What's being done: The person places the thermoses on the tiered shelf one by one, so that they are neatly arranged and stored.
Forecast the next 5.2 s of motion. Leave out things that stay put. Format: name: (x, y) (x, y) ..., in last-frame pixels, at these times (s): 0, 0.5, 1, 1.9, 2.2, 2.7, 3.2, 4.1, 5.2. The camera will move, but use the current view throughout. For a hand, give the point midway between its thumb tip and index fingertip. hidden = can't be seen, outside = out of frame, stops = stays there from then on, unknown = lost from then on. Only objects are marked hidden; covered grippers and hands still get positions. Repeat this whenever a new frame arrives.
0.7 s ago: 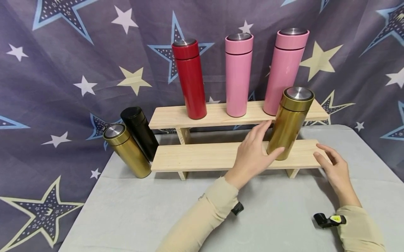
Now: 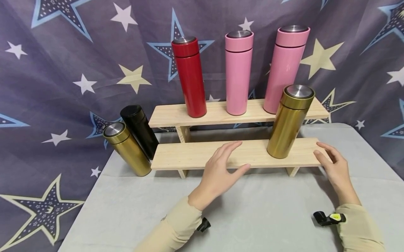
left hand: (242, 153) (219, 161) (188, 163) (140, 168) (131, 168) (121, 164) (122, 160) (124, 152) (127, 151)

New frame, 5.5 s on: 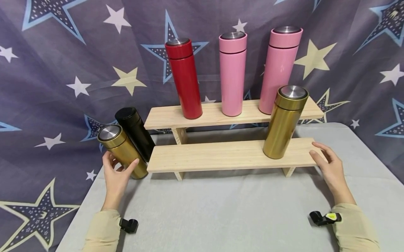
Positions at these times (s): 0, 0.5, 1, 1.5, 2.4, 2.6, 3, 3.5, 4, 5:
gold thermos: (123, 151) (114, 150) (114, 146) (125, 142) (160, 137) (165, 136) (181, 133) (196, 132) (209, 131) (237, 128)
left hand: (122, 153) (116, 154) (115, 151) (128, 149) (159, 145) (165, 144) (179, 141) (194, 139) (206, 138) (231, 133)

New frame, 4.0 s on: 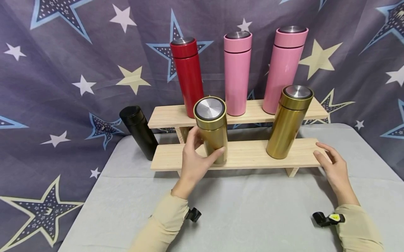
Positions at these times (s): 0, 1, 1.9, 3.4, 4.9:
gold thermos: (213, 130) (240, 128) stops
left hand: (210, 137) (235, 132) (237, 128) (206, 139) (148, 147)

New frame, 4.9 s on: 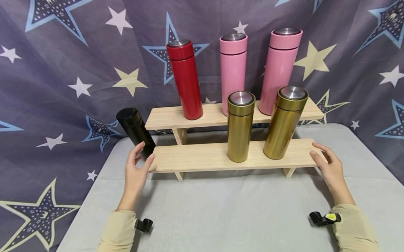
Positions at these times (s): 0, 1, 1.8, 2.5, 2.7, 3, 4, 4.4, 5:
black thermos: (136, 134) (136, 134) (136, 134) (136, 134) (136, 134) (135, 134) (127, 135) (122, 136) (116, 135)
left hand: (145, 148) (131, 143) (134, 136) (136, 134) (136, 134) (135, 134) (127, 136) (123, 138) (120, 139)

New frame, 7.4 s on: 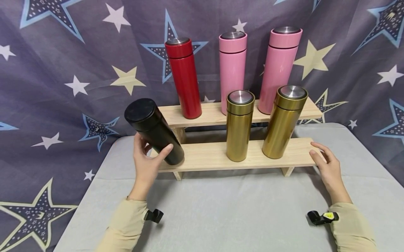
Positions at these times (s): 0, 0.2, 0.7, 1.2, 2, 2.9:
black thermos: (155, 131) (159, 130) (174, 129) (184, 128) (190, 125) (189, 125)
left hand: (156, 136) (161, 136) (174, 134) (183, 132) (187, 126) (185, 133)

